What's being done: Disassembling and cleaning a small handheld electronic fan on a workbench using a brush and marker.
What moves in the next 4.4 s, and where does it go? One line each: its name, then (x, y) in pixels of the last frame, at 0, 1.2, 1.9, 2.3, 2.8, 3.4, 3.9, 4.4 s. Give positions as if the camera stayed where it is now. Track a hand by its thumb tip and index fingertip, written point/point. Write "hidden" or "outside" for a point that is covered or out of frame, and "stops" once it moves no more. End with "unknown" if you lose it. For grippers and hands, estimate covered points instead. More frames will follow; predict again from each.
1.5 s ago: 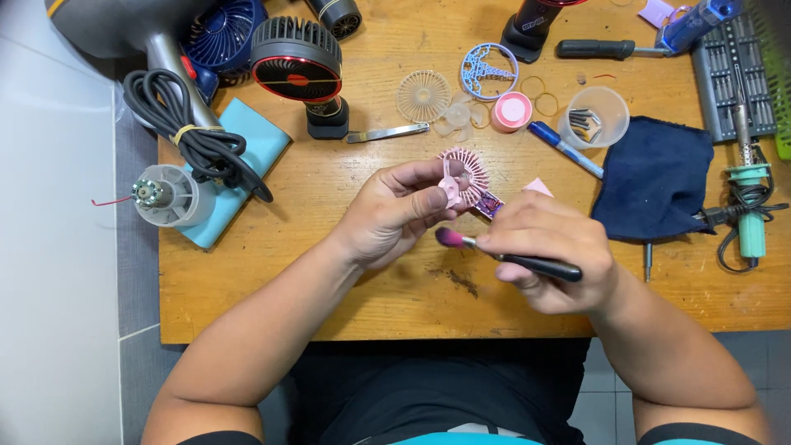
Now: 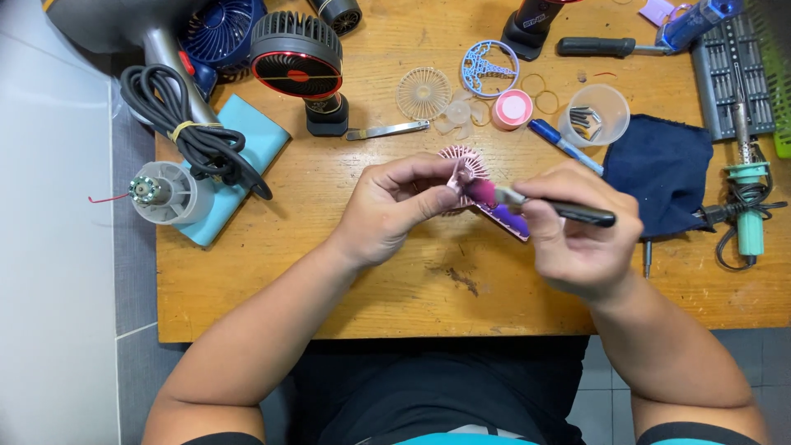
small pink plastic motor cover with arm: (456, 185) (458, 186) (447, 188) (444, 182) (440, 170) (449, 179) stops
makeup brush with pink bristles and black handle: (539, 204) (532, 218) (555, 187) (554, 178) stops
blue marker pen: (570, 148) (570, 148) (570, 148) (573, 150) (611, 132) (578, 119) (536, 151) (536, 151)
blue marker cap: (544, 130) (544, 130) (544, 130) (546, 130) hidden hidden (499, 134) (499, 134)
left hand: (453, 199)/(459, 172) (454, 198)/(462, 146) (439, 200)/(454, 166) (437, 189)/(451, 160) (430, 171)/(448, 149) (441, 179)/(459, 158) (434, 174)/(454, 154) (434, 174)/(456, 153)
right hand: (526, 200)/(519, 189) (520, 229)/(522, 198) (559, 193)/(543, 177) (591, 173)/(600, 166) (622, 124)/(695, 78) (571, 124)/(549, 105) (535, 262)/(525, 237) (426, 329)/(437, 337)

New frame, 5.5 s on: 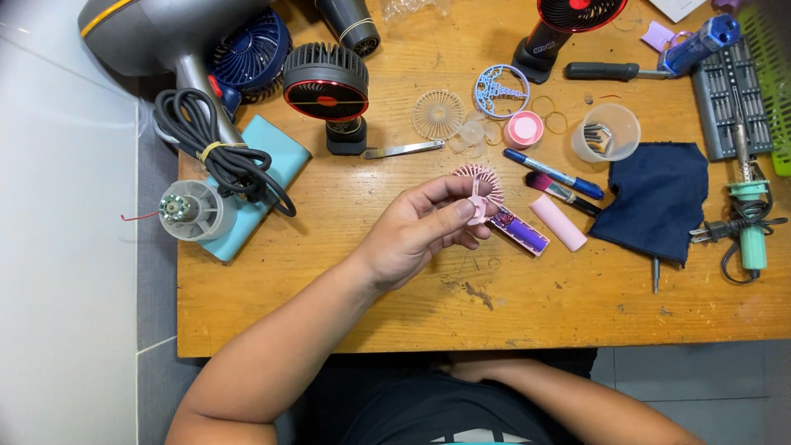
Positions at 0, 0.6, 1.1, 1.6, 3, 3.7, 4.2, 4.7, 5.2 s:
small pink plastic motor cover with arm: (476, 209) (475, 209) (469, 207) (471, 211) (461, 205) (479, 217) (484, 230) (488, 233) (490, 234)
blue marker pen: (552, 173) (552, 173) (552, 173) (552, 173) (563, 151) (634, 208) (618, 261) (596, 263) (589, 261)
blue marker cap: (515, 156) (515, 156) (515, 156) (515, 156) (546, 117) (572, 159) stops
left hand: (470, 206)/(488, 187) (466, 211)/(485, 191) (457, 209)/(478, 185) (460, 215)/(478, 192) (445, 201)/(470, 185) (465, 214)/(485, 200) (471, 226)/(487, 212) (474, 231)/(487, 224) (479, 231)/(489, 228)
right hand: (461, 385)/(471, 374) (481, 398)/(485, 373) (483, 371)/(490, 366) (568, 295)/(549, 272) (567, 162)/(550, 154) (600, 198)/(615, 177) (568, 256)/(569, 235) (545, 256)/(550, 238) (541, 252)/(544, 234)

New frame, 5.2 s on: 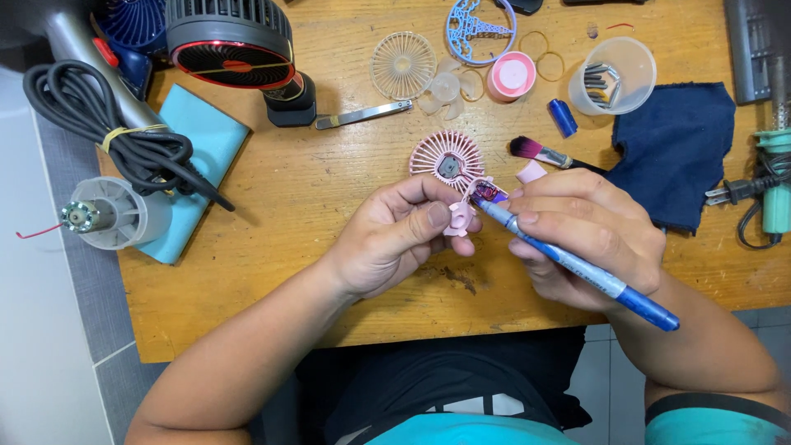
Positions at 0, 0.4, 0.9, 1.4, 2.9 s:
blue marker pen: (576, 263) (572, 269) (580, 261) (567, 263) (561, 275)

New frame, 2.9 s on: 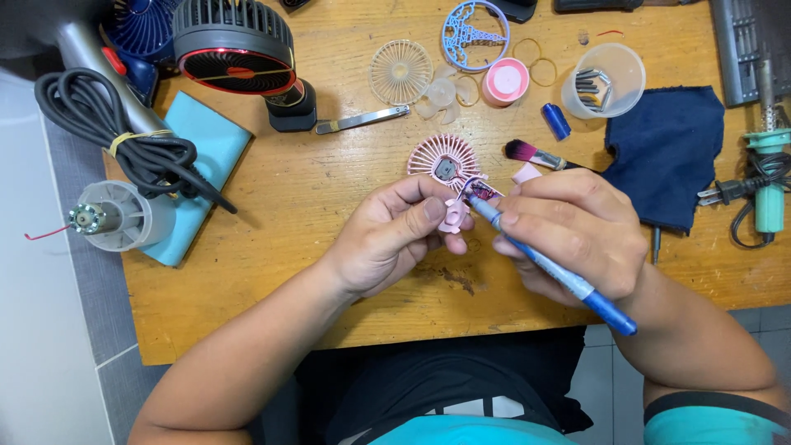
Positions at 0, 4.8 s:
small pink plastic motor cover with arm: (454, 215) (440, 191)
left hand: (439, 211)/(456, 206) (420, 179)/(440, 174)

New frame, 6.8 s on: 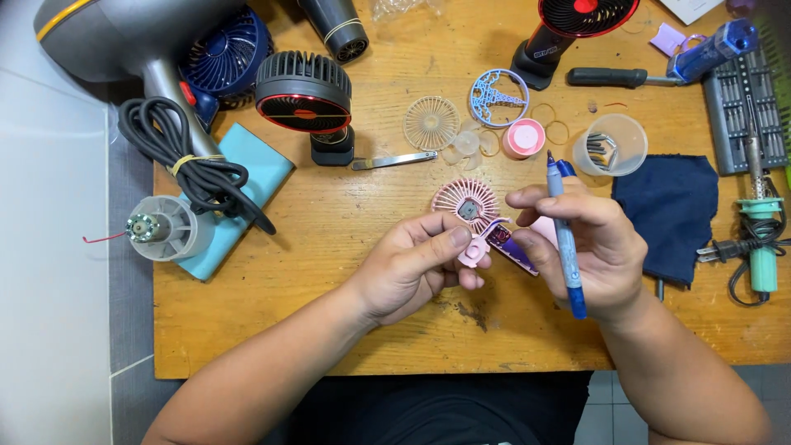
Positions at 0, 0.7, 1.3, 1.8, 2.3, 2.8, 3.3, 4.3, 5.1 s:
small pink plastic motor cover with arm: (475, 250) (496, 253) (490, 255) (479, 251) (480, 257) (482, 258) (482, 260) (483, 263) (480, 267)
blue marker pen: (566, 237) (588, 242) (594, 244) (605, 299) (595, 305) (598, 308) (594, 309) (583, 313) (577, 313)
left hand: (462, 239)/(469, 248) (491, 285)/(495, 226) (493, 277)/(486, 237) (486, 265)/(470, 236) (486, 269)/(474, 239) (488, 271)/(475, 239) (488, 273)/(478, 242) (489, 277)/(475, 245) (490, 278)/(471, 250)
right hand: (520, 238)/(544, 212) (541, 228)/(562, 217) (558, 232)/(571, 204) (541, 279)/(549, 259) (533, 280)/(540, 259) (534, 279)/(541, 259) (533, 279)/(539, 258) (527, 276)/(536, 261) (519, 277)/(531, 261)

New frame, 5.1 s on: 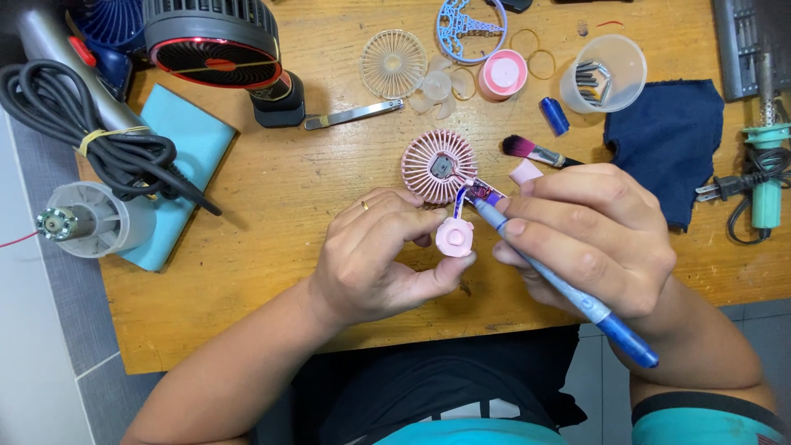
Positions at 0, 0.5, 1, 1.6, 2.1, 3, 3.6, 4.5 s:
blue marker pen: (565, 283) (557, 277) (552, 278) (546, 282) (554, 281) (576, 276) (568, 271) (551, 273)

